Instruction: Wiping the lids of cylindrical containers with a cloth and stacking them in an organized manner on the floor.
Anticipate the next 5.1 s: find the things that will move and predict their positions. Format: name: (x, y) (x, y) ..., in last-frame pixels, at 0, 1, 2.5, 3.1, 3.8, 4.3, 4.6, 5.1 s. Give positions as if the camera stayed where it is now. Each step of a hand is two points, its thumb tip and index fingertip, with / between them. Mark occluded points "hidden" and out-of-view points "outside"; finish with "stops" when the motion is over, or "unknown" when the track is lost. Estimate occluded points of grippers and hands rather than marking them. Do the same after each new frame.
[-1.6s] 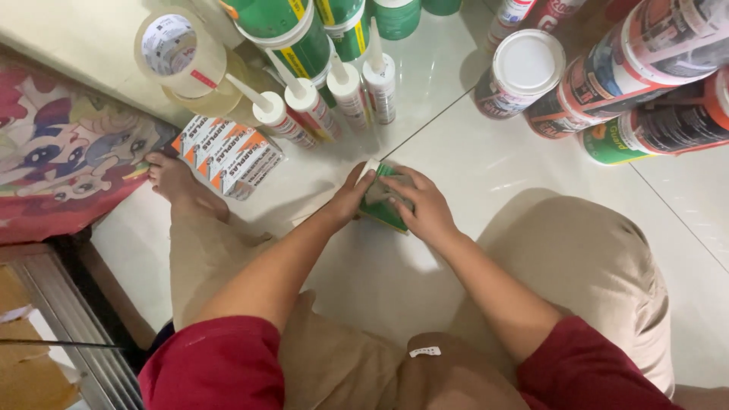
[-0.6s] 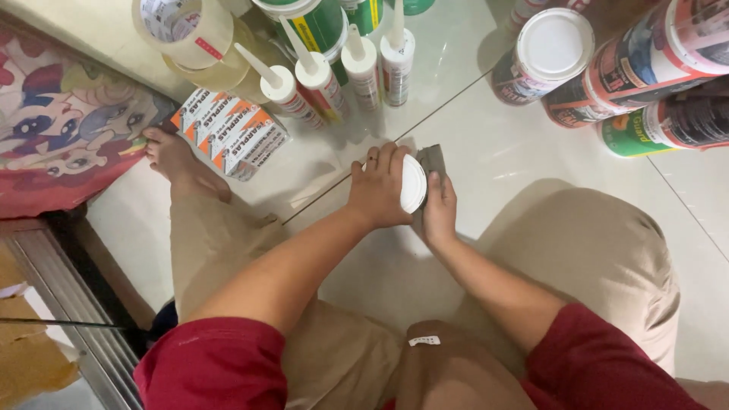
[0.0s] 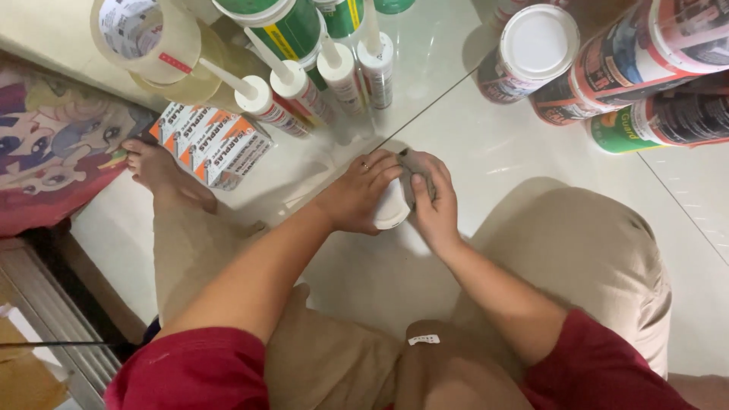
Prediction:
gray wiping cloth: (417, 173) (396, 171) (380, 176) (426, 150) (448, 183) (484, 128) (489, 127) (475, 136)
green tub with white lid: (393, 199) (375, 197) (396, 187) (408, 190) (413, 209) (452, 122) (525, 27) (521, 0)
left hand: (377, 223)/(401, 172) (360, 230)/(340, 166) (356, 216)/(372, 154) (370, 208)/(403, 167) (367, 234)/(395, 183) (441, 169)/(461, 80) (537, 52)/outside (549, 31)/outside
right hand: (414, 174)/(411, 156) (401, 178)/(393, 160) (390, 190)/(386, 156) (437, 157)/(438, 148) (436, 191)/(449, 199) (498, 110)/(478, 123) (514, 100)/(502, 92) (493, 95)/(493, 82)

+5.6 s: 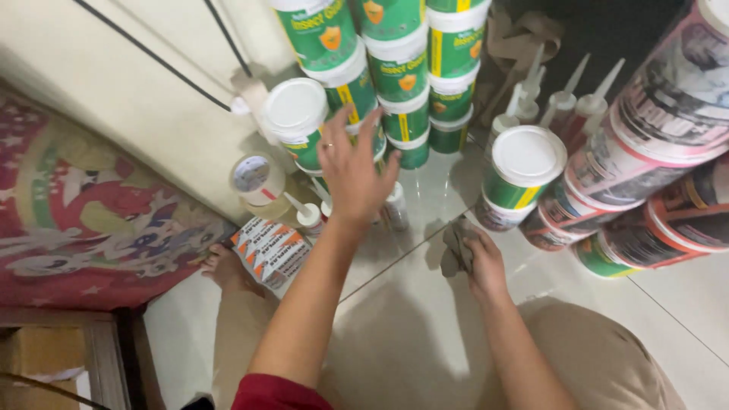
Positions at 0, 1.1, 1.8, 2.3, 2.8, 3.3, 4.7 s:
gray wiping cloth: (457, 247) (374, 149) (406, 333) (448, 272) (409, 260) (397, 261) (428, 265)
green tub with white lid: (301, 120) (275, 85) (402, 282) (398, 280) (393, 281) (397, 285) (411, 281)
left hand: (396, 157)/(382, 110) (295, 117)/(252, 60) (402, 286)/(382, 262) (386, 290)/(381, 265) (387, 314)/(387, 256) (391, 314)/(389, 261) (423, 307)/(390, 269)
right hand: (466, 237)/(470, 220) (378, 139)/(374, 87) (418, 322)/(430, 287) (438, 272)/(451, 265) (408, 268)/(404, 263) (401, 265)/(394, 264) (424, 267)/(418, 255)

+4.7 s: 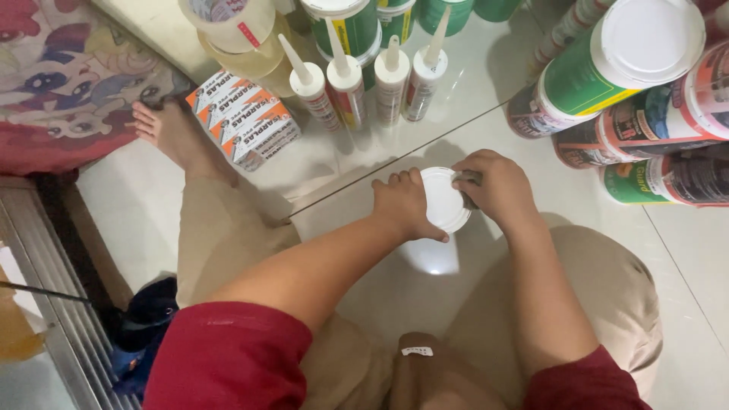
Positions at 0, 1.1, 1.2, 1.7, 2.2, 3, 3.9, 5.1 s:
gray wiping cloth: (467, 184) (433, 185) (437, 186) (445, 188) (448, 219) (477, 181) (453, 183) (435, 187)
green tub with white lid: (441, 200) (417, 206) (416, 209) (417, 203) (422, 193) stops
left hand: (446, 233)/(412, 180) (425, 238)/(389, 187) (422, 238)/(389, 182) (411, 236)/(405, 166) (419, 234)/(394, 159) (406, 232)/(423, 154) (413, 231)/(416, 162) (414, 229)/(415, 163)
right hand: (461, 186)/(456, 169) (423, 180)/(422, 175) (425, 184)/(426, 174) (432, 186)/(435, 175) (439, 211)/(455, 201) (474, 158)/(479, 156) (451, 175)/(463, 173) (436, 186)/(442, 183)

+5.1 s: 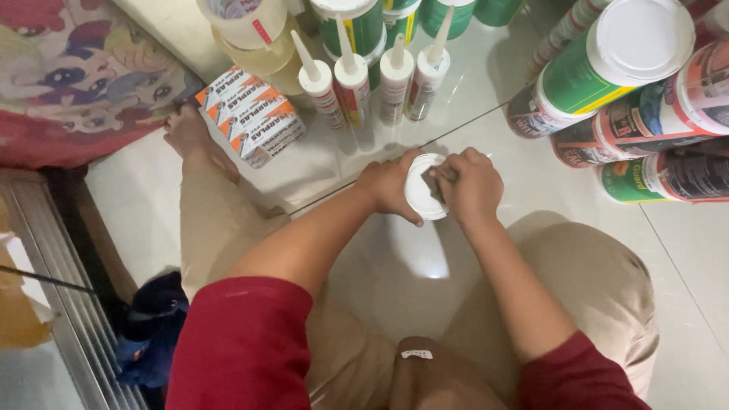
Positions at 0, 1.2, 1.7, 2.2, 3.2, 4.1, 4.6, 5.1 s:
gray wiping cloth: (437, 180) (450, 203) (463, 173) (468, 166) (437, 168) (471, 165) (446, 152) (413, 208)
green tub with white lid: (428, 188) (435, 168) (438, 202) (426, 181) (432, 201) (451, 189) (429, 168) (435, 181)
left hand: (418, 221)/(417, 158) (431, 201)/(428, 131) (416, 232)/(452, 170) (421, 209)/(400, 144) (420, 168)/(393, 194) (438, 218)/(457, 151) (443, 191)/(407, 135) (401, 159)/(385, 168)
right hand: (438, 179)/(444, 175) (450, 193)/(452, 199) (449, 163)/(446, 162) (462, 167)/(466, 164) (449, 189)/(437, 172) (482, 165)/(477, 155) (461, 170)/(451, 151) (416, 201)/(403, 183)

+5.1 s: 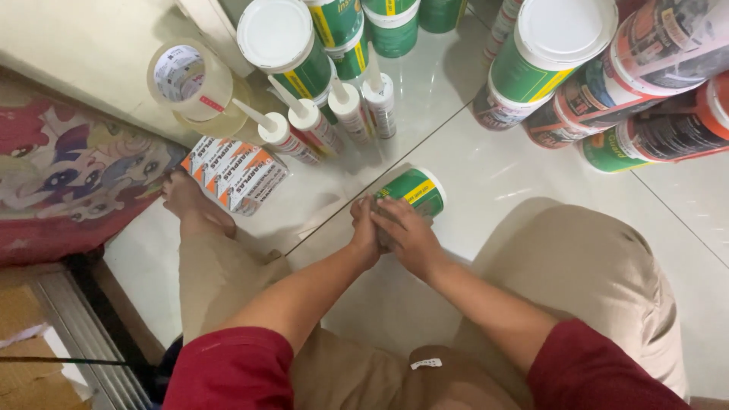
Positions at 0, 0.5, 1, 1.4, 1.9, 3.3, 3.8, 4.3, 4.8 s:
gray wiping cloth: (385, 231) (423, 169) (424, 165) (391, 221) (431, 234) (429, 217) (463, 137) (508, 130) (472, 175)
green tub with white lid: (408, 199) (401, 196) (396, 196) (404, 199) (407, 207) (406, 191) (464, 44) outside outside
left hand: (368, 187)/(361, 196) (403, 194)/(366, 176) (402, 193)/(359, 182) (363, 184)/(353, 200) (365, 181)/(372, 207) (413, 198)/(366, 191) (466, 93)/outside outside outside
right hand: (387, 224)/(370, 211) (437, 181)/(418, 168) (437, 184)/(423, 160) (403, 230)/(391, 180) (419, 260)/(395, 243) (442, 195)/(443, 183) (503, 118)/(505, 82) (541, 101)/(543, 71) (494, 133)/(476, 129)

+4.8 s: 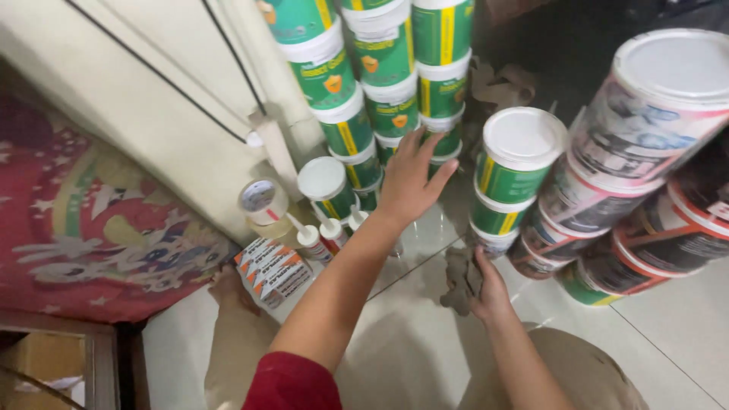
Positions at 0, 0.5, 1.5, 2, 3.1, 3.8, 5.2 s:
gray wiping cloth: (460, 280) (331, 117) (394, 311) (396, 355) (419, 313) (419, 316) (412, 297)
green tub with white lid: (298, 17) (298, 17) (390, 260) (396, 313) (394, 315) (396, 312) (387, 311)
left hand: (453, 166)/(441, 133) (291, 197)/(289, 181) (339, 228)/(362, 219) (381, 292)/(382, 295) (383, 347)/(394, 282) (385, 342)/(392, 279) (224, 266)/(213, 263)
right hand: (475, 250)/(464, 245) (318, 103)/(338, 36) (379, 299)/(428, 264) (393, 347)/(415, 310) (418, 321)/(416, 313) (420, 316)/(420, 311) (409, 305)/(408, 292)

